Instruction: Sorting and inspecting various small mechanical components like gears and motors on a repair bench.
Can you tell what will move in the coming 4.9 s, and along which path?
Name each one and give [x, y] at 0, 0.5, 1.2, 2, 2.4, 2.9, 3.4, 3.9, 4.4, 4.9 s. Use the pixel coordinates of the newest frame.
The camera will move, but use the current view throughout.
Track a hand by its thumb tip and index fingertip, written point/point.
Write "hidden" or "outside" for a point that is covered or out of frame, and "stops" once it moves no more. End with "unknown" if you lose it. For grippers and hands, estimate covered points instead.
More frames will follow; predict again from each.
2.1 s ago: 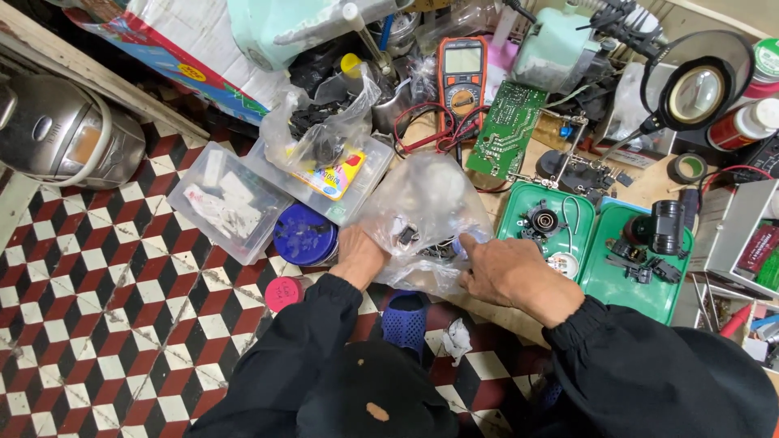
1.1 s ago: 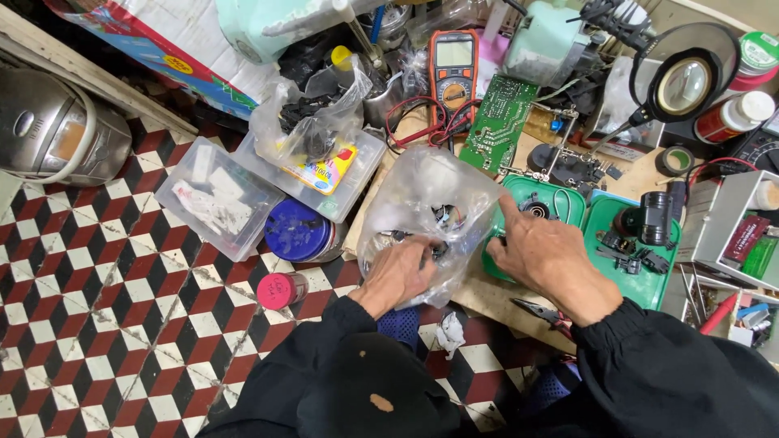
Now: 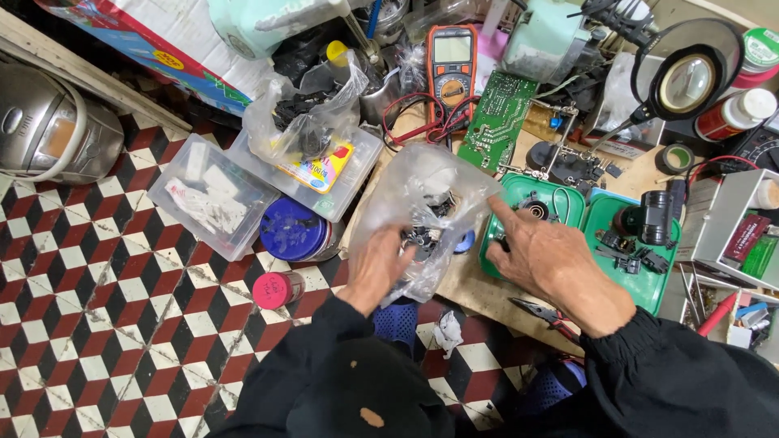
clear plastic bag of small parts: [424, 217] [423, 217] [419, 215] [417, 216] [421, 205] [447, 244] stops
small round black connector: hidden hidden hidden hidden hidden [531, 177] [573, 135] [564, 124] [554, 138] [566, 156]
black ringed coupler with mounting tabs: hidden hidden hidden hidden hidden [631, 193] [659, 155] [631, 145] [599, 153] [588, 156]
left hand: [411, 247]/[407, 226] [423, 252]/[400, 243] [422, 249]/[424, 242] [463, 248]/[452, 235] [456, 222]/[436, 233] [535, 146]/[557, 138] [559, 96]/[587, 107] [562, 127]/[570, 112] [558, 170]/[564, 117] [547, 186]/[591, 120]
right hand: [499, 246]/[497, 198] [472, 271]/[479, 259] [485, 277]/[492, 272] [491, 277]/[501, 273] [493, 265]/[498, 252] [687, 164]/[615, 148] [743, 135]/[651, 110] [691, 120]/[619, 112] [637, 154]/[603, 113] [590, 181]/[599, 123]

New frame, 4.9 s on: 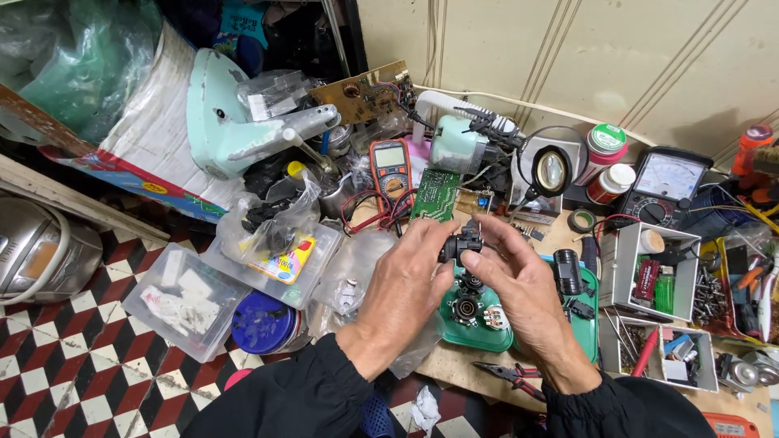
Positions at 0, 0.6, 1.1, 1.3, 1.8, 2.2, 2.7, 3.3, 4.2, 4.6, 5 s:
black ringed coupler with mounting tabs: [469, 245] [476, 248] [473, 242] [475, 251] [484, 249] [486, 253] [494, 249] stops
left hand: [442, 271]/[457, 222] [459, 275]/[452, 228] [461, 267]/[450, 228] [465, 272]/[454, 230] [454, 263]/[458, 219] [471, 282]/[460, 230] [460, 282]/[449, 235] [456, 285]/[451, 236] [443, 282]/[443, 235] stops
right hand: [471, 264]/[474, 219] [493, 241]/[476, 225] [484, 250]/[477, 226] [498, 244]/[477, 232] [504, 238]/[476, 233] [501, 238]/[479, 235] [523, 235]/[494, 235] [528, 233]/[498, 229] [530, 231]/[495, 232] [533, 230]/[498, 226] [531, 234]/[498, 224]

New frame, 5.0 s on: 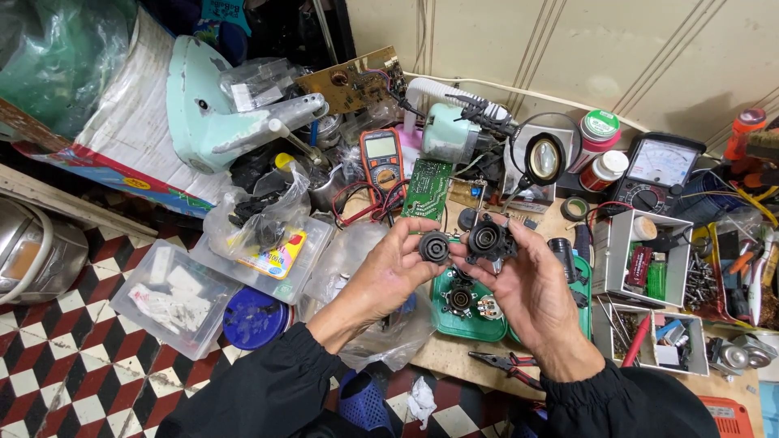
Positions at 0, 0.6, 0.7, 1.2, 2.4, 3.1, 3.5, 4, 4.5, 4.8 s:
right hand: [523, 220]/[490, 211] [516, 222]/[488, 216] [515, 222]/[488, 217] [515, 223]/[485, 216] [512, 221]/[482, 219] stops

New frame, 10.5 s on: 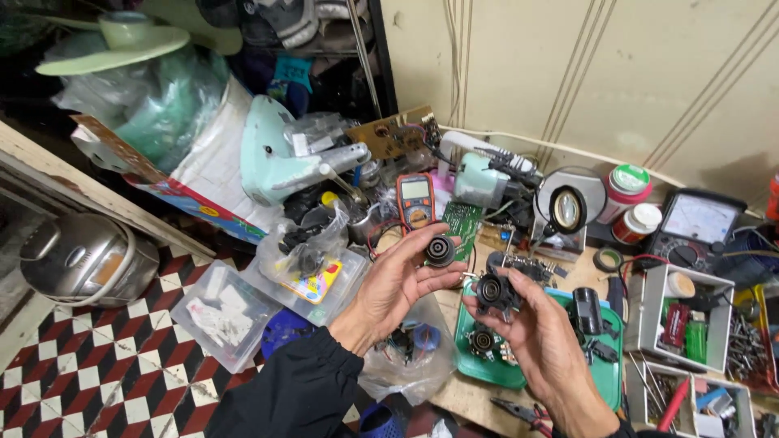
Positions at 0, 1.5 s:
small round black connector: [439, 251] [432, 237]
black ringed coupler with mounting tabs: [493, 291] [512, 304]
left hand: [423, 237]/[446, 226] [414, 223]/[438, 220]
right hand: [520, 279]/[494, 273] [539, 288]/[510, 286]

